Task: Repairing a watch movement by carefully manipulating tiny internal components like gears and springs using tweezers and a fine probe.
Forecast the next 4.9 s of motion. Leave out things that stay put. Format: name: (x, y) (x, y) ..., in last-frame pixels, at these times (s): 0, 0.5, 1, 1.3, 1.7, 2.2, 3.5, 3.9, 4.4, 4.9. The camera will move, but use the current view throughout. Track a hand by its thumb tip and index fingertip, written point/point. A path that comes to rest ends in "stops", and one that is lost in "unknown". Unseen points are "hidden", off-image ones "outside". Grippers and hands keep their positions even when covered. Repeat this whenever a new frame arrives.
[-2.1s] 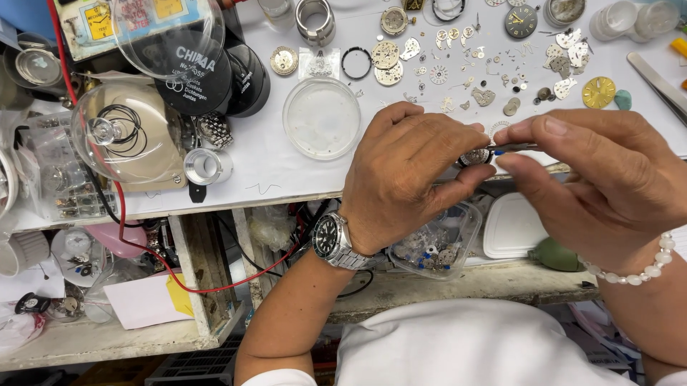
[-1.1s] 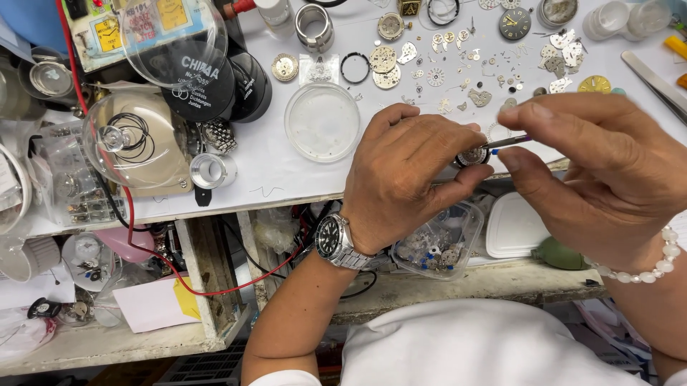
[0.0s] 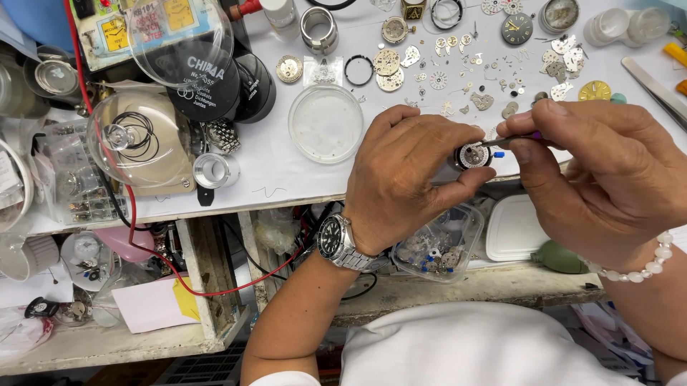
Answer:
small screwdriver with purple band: (515, 138) (512, 137) (489, 143) (489, 143) (490, 141) (490, 141) (511, 135) (507, 140) (528, 147) (513, 157)
right hand: (520, 132)/(549, 115) (522, 130)/(541, 111) (500, 141)/(523, 125) (503, 137)/(524, 123) (505, 134)/(530, 124) (504, 134)/(530, 125) (521, 133)/(537, 104) (507, 142)/(534, 117) (539, 142)/(565, 117) (518, 151)/(545, 136)

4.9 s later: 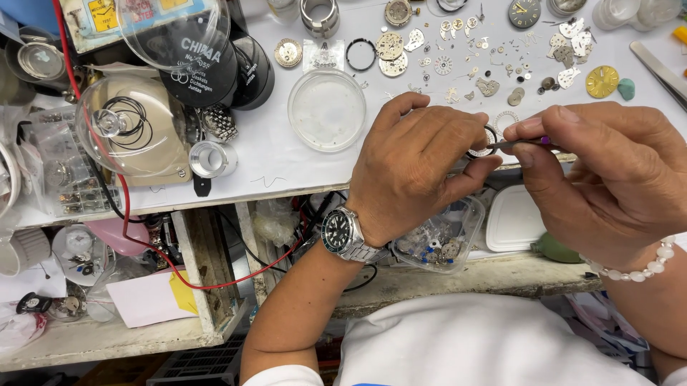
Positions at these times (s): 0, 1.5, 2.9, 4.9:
small screwdriver with purple band: (522, 143) (512, 140) (509, 140) (682, 101)
left hand: (495, 141)/(481, 130) (492, 139)/(478, 130) (490, 140)/(478, 125) (513, 156)/(490, 109)
right hand: (526, 137)/(557, 120) (508, 138)/(544, 120) (518, 140)/(542, 114) (650, 102)/(657, 80)

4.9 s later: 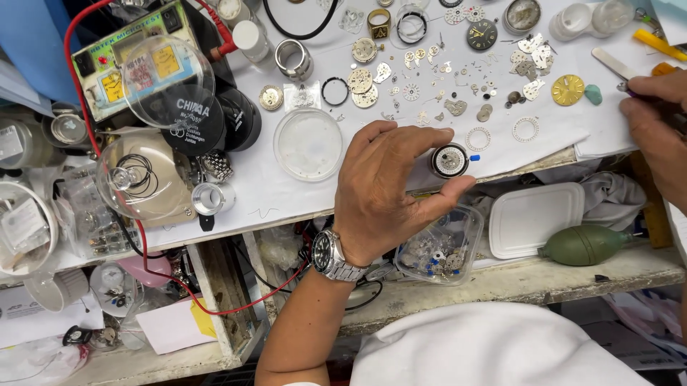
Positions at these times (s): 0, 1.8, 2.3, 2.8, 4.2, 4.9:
small screwdriver with purple band: (649, 100) (621, 80) stops
steel tweezers: (616, 65) outside (637, 159) (628, 175) (533, 190) (538, 186)
watch movement in round black holder: (450, 161) hidden hidden hidden (422, 146) (422, 150)
right hand: (629, 99)/(634, 78) outside (622, 161)/(597, 134) (606, 173)/(592, 141) (485, 176)/(487, 167) (495, 157)/(495, 159)

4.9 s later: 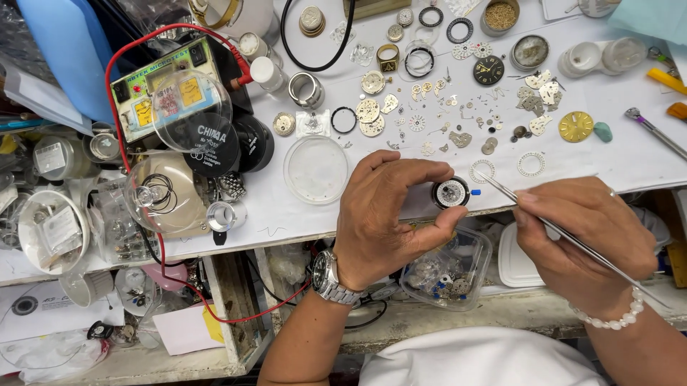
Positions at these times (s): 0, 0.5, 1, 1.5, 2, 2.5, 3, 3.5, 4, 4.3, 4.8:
steel tweezers: (569, 238) (580, 242) (570, 245) (571, 241) (573, 241) (586, 237) (569, 245) (569, 244) (561, 221) (578, 232) (564, 226)
left hand: (465, 205)/(436, 169) (464, 209)/(436, 165) (462, 209)/(435, 167) (453, 207)/(436, 166) (456, 208)/(438, 166) (466, 213)/(435, 165) (458, 210)/(436, 168) (458, 210)/(436, 167) (459, 211)/(437, 166) (456, 209)/(434, 166) (450, 211)/(435, 164)
right hand: (524, 199)/(525, 202) (528, 212)/(537, 203) (514, 215)/(519, 211) (508, 211)/(517, 208) (511, 210)/(519, 203) (527, 204)/(538, 197) (504, 220)/(512, 215) (507, 218)/(515, 214) (510, 186)/(517, 186) (531, 219)/(540, 201) (513, 223)/(515, 204)

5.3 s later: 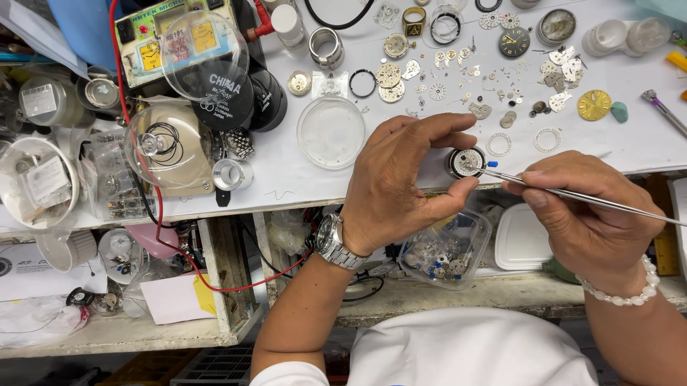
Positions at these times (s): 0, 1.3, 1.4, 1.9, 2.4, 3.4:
steel tweezers: (582, 197) (574, 136) (597, 176) (605, 188) (598, 182) (592, 168)
left hand: (469, 179)/(464, 124) (456, 192)/(411, 117) (467, 193)/(428, 113) (476, 172)/(456, 113) (474, 171)/(459, 109) (471, 168)/(459, 112)
right hand: (526, 190)/(527, 176) (535, 138)/(548, 116) (552, 166)/(571, 140) (565, 179)/(563, 164) (550, 177)/(549, 163) (559, 168)/(557, 152)

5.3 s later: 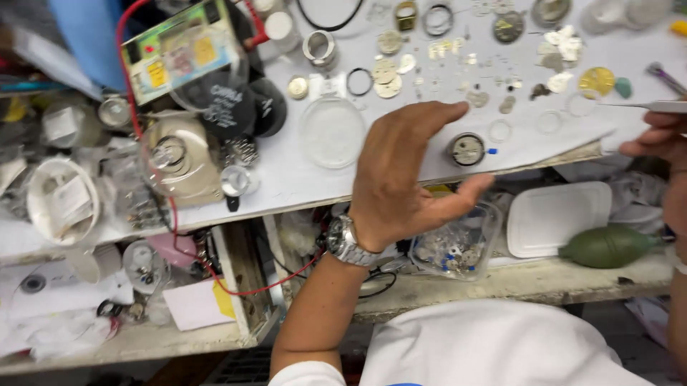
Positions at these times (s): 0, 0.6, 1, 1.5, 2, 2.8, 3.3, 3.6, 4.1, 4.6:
steel tweezers: hidden outside (682, 200) (632, 210) (629, 209) (585, 199) (603, 204) (599, 202) (570, 212) (588, 211)
thin white date ring: (549, 122) (549, 122) (549, 122) (549, 122) (549, 122) (539, 122) (543, 122) (544, 122) (508, 135) (489, 143)
left hand: (494, 176)/(460, 113) (485, 164)/(469, 103) (484, 152)/(468, 99) (502, 156)/(467, 91) (501, 156)/(470, 90) (502, 162)/(471, 92) (506, 166)/(476, 91) (509, 166)/(476, 90) (510, 177)/(464, 88) (498, 170)/(451, 86)

